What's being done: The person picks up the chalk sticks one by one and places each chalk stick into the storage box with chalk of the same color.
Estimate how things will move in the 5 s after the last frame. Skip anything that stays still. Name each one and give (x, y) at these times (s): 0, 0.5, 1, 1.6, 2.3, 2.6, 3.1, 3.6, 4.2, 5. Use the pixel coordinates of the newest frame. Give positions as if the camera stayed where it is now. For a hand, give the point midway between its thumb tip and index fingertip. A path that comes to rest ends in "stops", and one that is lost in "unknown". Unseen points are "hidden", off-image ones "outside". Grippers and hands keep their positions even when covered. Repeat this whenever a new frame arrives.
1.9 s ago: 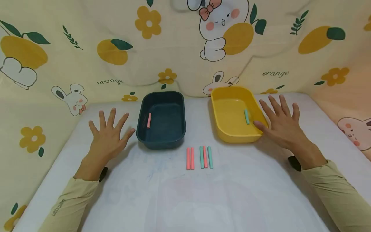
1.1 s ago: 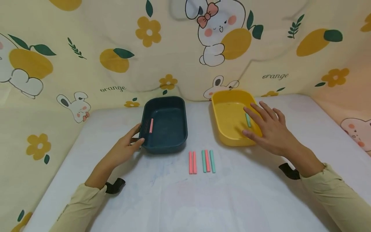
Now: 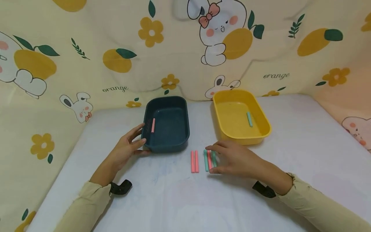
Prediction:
pink chalk stick: (210, 160) (210, 160) (210, 159) (209, 158) (208, 152) (202, 147) (196, 139) (192, 129) (184, 126) (172, 127)
right hand: (211, 160) (212, 161) (212, 161) (212, 160) (211, 152) (205, 148) (200, 139) (196, 129) (187, 125) (175, 128)

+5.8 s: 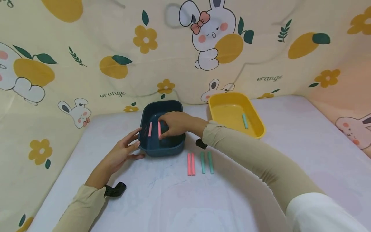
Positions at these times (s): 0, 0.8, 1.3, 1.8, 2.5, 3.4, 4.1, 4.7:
right hand: (163, 130) (159, 129) (159, 128) (156, 128) (156, 128) (155, 128) (162, 125) (182, 141)

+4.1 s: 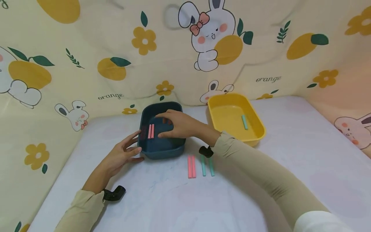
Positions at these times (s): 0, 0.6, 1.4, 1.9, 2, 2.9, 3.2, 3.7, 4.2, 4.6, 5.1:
pink chalk stick: (194, 167) (194, 167) (194, 167) (193, 167) (193, 166) (194, 165) (193, 162) (193, 161) (193, 159) (193, 156) (192, 153)
right hand: (161, 127) (182, 143) (197, 161) (197, 167) (197, 168) (196, 165) (196, 163) (195, 161) (196, 159) (196, 157) (194, 154)

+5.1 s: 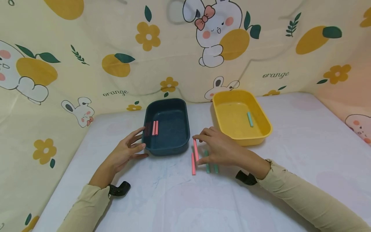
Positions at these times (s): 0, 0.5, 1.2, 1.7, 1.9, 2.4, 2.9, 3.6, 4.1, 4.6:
pink chalk stick: (196, 150) (190, 142) (179, 133) (172, 128) (170, 126) (164, 128) (162, 128) stops
right hand: (198, 151) (193, 143) (181, 133) (174, 128) (173, 127) (167, 128) (164, 127) stops

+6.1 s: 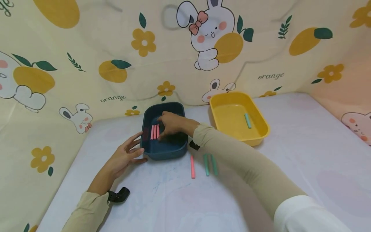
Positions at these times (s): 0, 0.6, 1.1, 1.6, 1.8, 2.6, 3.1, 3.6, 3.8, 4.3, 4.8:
right hand: (161, 130) (168, 133) (181, 143) (193, 152) (195, 156) (195, 169) (195, 169) (195, 169) (195, 169) (194, 166) (195, 164)

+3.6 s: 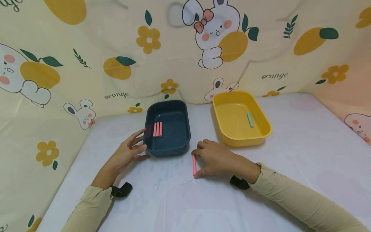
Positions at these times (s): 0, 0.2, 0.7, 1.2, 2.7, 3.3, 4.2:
pink chalk stick: (194, 165) (194, 165) (194, 163) (194, 160) (191, 157) (188, 149) (174, 131)
right hand: (197, 167) (197, 166) (196, 164) (197, 161) (193, 158) (190, 149) (177, 131)

